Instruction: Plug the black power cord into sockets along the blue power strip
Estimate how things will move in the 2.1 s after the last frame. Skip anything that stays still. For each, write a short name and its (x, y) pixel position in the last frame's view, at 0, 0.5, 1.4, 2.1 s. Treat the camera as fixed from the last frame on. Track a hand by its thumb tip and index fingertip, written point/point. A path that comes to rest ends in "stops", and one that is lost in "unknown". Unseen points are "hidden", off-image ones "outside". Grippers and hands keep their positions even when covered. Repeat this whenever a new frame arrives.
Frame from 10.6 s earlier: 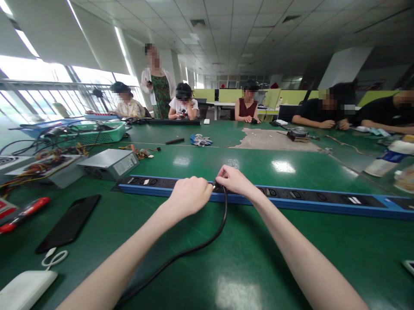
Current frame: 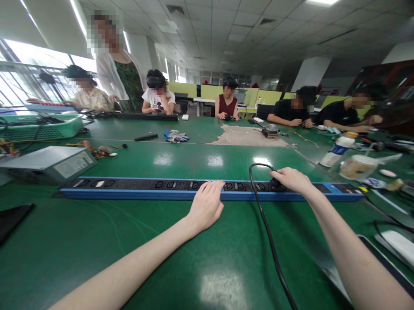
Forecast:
black power cord: (265, 221) (263, 224) (261, 223) (308, 221)
right hand: (271, 172)/(276, 180) (265, 174)/(270, 182) (267, 174)/(273, 182) (308, 163)/(302, 162)

